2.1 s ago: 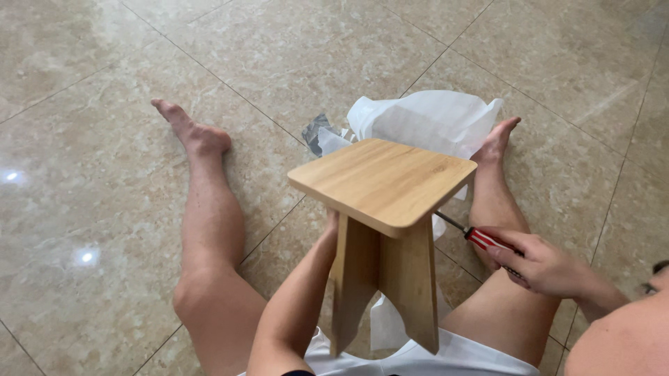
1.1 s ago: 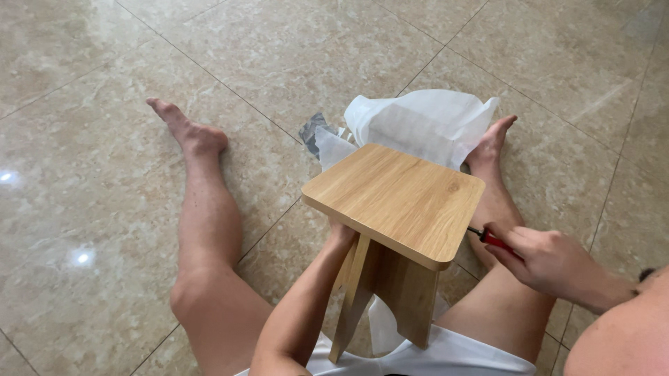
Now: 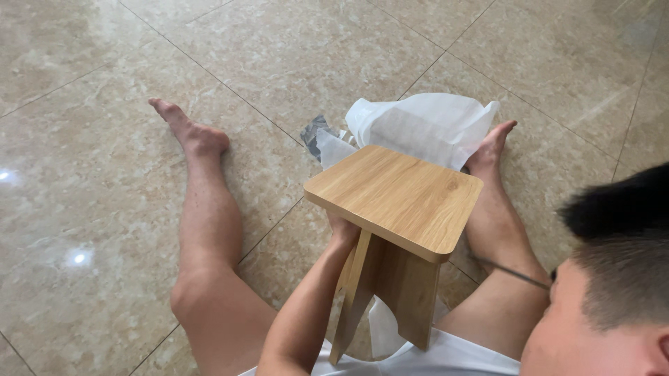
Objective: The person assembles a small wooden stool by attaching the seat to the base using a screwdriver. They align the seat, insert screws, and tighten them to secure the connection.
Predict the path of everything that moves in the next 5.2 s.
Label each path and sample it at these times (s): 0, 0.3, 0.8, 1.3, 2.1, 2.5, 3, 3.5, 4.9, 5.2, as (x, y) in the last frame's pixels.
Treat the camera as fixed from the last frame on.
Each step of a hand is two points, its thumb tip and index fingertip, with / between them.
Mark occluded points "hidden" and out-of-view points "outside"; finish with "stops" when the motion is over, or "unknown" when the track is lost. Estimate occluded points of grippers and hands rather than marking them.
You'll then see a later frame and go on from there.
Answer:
square wooden stool seat: (394, 198) (391, 191) (393, 192) (392, 192) (389, 189) (388, 187) (388, 185) (386, 182) (357, 214) (342, 213)
cross-shaped wooden stool base: (385, 286) (380, 281) (383, 281) (382, 281) (381, 279) (382, 277) (385, 274) (384, 272) (316, 278) (338, 298)
red-handled screwdriver: (523, 278) (486, 287) (476, 278) (477, 273) (474, 255) (486, 249) (474, 248) (515, 275) hidden hidden
left hand: (363, 200)/(354, 194) (358, 191)/(352, 187) (360, 191)/(354, 186) (359, 190)/(352, 185) (361, 189)/(355, 182) (359, 187)/(350, 177) (361, 186)/(351, 177) (356, 183)/(352, 178) (310, 177)/(310, 180) (285, 260)/(290, 260)
right hand: (509, 257)/(494, 249) (487, 274)/(469, 264) (491, 288)/(472, 273) (491, 282)/(473, 269) (480, 264)/(469, 241) (498, 260)/(470, 239) (477, 258)/(473, 233) (532, 267)/(525, 255) (432, 227)/(410, 220) (417, 227)/(397, 224)

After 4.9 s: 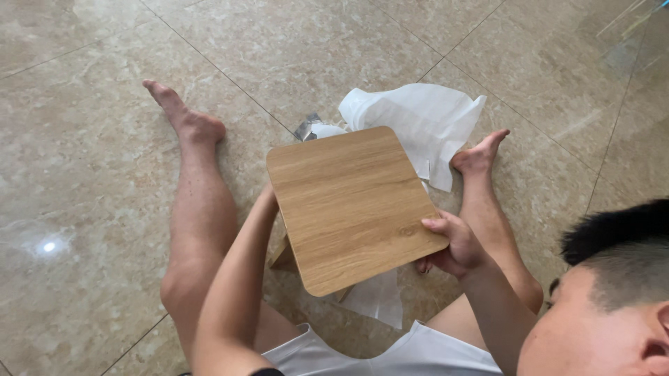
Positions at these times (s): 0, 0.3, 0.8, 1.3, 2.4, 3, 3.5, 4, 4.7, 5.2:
square wooden stool seat: (353, 208) (340, 206) (314, 165) (330, 159) (421, 116) (470, 135) (469, 155) (467, 176) (461, 184) (461, 185)
cross-shaped wooden stool base: (308, 272) (333, 290) (311, 239) (307, 231) (355, 167) (364, 161) stops
left hand: (306, 169)/(306, 173) (281, 251)/(285, 251) (335, 220)/(325, 215) (352, 208)/(343, 200) (410, 197)/(390, 171) (410, 198)/(385, 172) (395, 182)/(387, 177) (388, 177)/(386, 170) (388, 172)/(385, 163) (392, 172)/(386, 163)
right hand: (430, 222)/(407, 215) (416, 222)/(394, 218) (395, 175)/(372, 186) (400, 163)/(383, 169) (480, 124)/(467, 128) (507, 167)/(502, 166) (506, 197)/(498, 197) (498, 216)/(490, 218) (494, 221)/(486, 223) (493, 222)/(482, 222)

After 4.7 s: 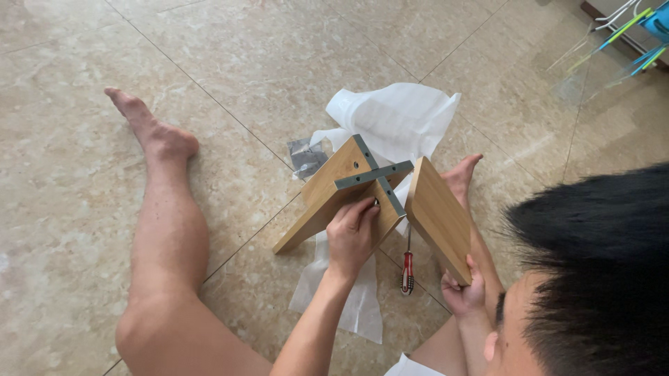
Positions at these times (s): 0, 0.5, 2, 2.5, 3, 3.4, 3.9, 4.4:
square wooden stool seat: (439, 218) (439, 219) (437, 222) (425, 224) (396, 228) stops
cross-shaped wooden stool base: (348, 191) (350, 194) (352, 202) (341, 216) (318, 242) (303, 253) (305, 256) (305, 233)
left hand: (374, 208)/(370, 199) (376, 208)/(370, 198) (376, 224)/(366, 201) (325, 203)/(318, 197) (311, 186)/(315, 195) (316, 195)/(317, 203) (270, 226)/(261, 222) (271, 216)/(256, 224)
right hand: (471, 257)/(463, 259) (470, 258)/(460, 257) (469, 259)/(459, 260) (455, 257)/(446, 253) (423, 254)/(413, 252) (421, 252)/(411, 247) (406, 261)/(414, 256) (429, 255)/(436, 239)

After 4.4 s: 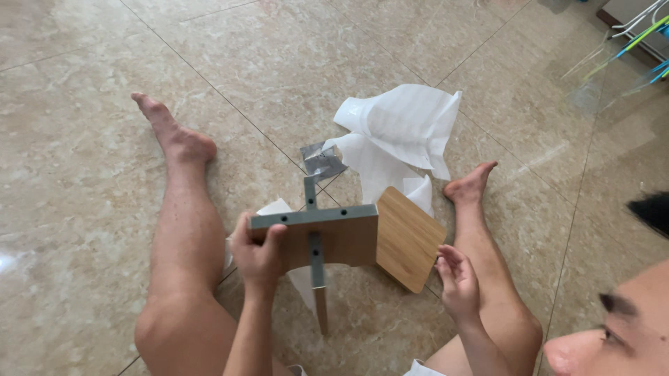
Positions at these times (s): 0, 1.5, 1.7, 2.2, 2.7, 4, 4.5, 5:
cross-shaped wooden stool base: (318, 242) (335, 248) (335, 249) (341, 252) (340, 259) (343, 257) stops
left hand: (285, 226)/(270, 234) (302, 227)/(289, 227) (303, 227)/(289, 227) (303, 232)/(292, 234) (301, 240)/(290, 242) (304, 237)/(293, 240) stops
right hand: (438, 264)/(445, 249) (342, 278)/(341, 267) (343, 278)/(343, 268) (367, 313)/(382, 313) (341, 336)/(366, 319) (332, 330)/(353, 317) (348, 293)/(352, 278) (350, 287)/(349, 277)

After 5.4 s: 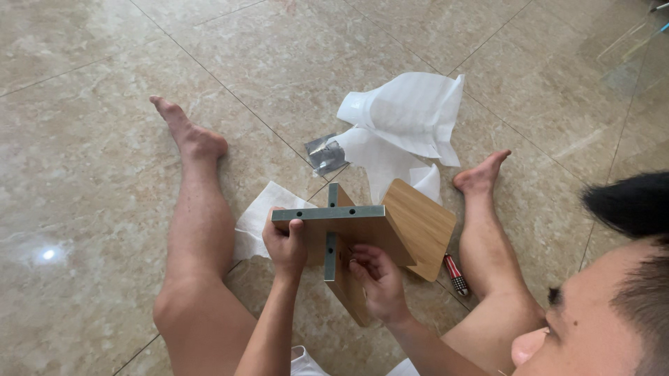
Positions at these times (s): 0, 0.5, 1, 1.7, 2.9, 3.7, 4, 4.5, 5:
cross-shaped wooden stool base: (338, 238) (338, 238) (337, 236) (337, 237) (372, 231) (357, 245) (373, 245) (375, 237) (378, 246)
left hand: (299, 220)/(294, 222) (300, 218)/(293, 222) (299, 219)/(293, 221) (299, 220)/(294, 223) (361, 239)/(346, 231) (345, 266)/(331, 260) (364, 286)/(360, 262) (365, 262)/(348, 233) (360, 224)/(340, 199)
right hand: (355, 268)/(356, 255) (348, 260)/(345, 251) (348, 259)/(347, 253) (337, 278)/(345, 254) (378, 263)/(391, 246) (378, 274)/(387, 254) (402, 260)/(405, 244) (432, 245)/(420, 231) (429, 244)/(422, 248)

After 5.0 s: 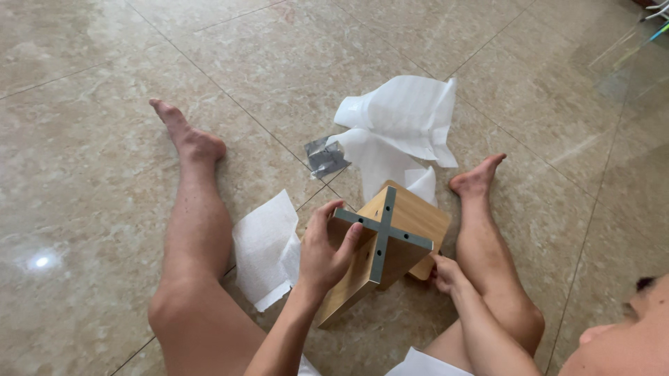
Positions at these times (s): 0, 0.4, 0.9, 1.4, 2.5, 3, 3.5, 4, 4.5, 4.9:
square wooden stool seat: (416, 222) (445, 209) (431, 202) (412, 222) (382, 246) (379, 243) (356, 234) (363, 221) (326, 189) (315, 184)
cross-shaped wooden stool base: (376, 245) (374, 249) (357, 275) (357, 275) (357, 275) (357, 275) (299, 291) (319, 291) (314, 269) (306, 261)
red-handled screwdriver: (450, 272) (450, 272) (450, 272) (450, 272) (450, 272) (450, 272) (450, 272) (444, 279) (453, 268) (418, 288)
left hand: (359, 225)/(339, 202) (358, 228)/(341, 205) (348, 168)/(349, 173) (330, 187)/(335, 192) (324, 214)/(325, 178) (336, 204)/(328, 210) (297, 159)/(307, 165) (319, 260)/(312, 253) (273, 195)/(281, 189) (267, 178)/(286, 170)
right hand: (428, 248)/(421, 253) (483, 224)/(471, 216) (503, 214)/(476, 210) (479, 220)/(460, 248) (453, 261)/(426, 260) (441, 268)/(418, 256) (404, 301)/(400, 307) (440, 217)/(443, 216) (454, 268)/(443, 253) (419, 288)/(404, 277)

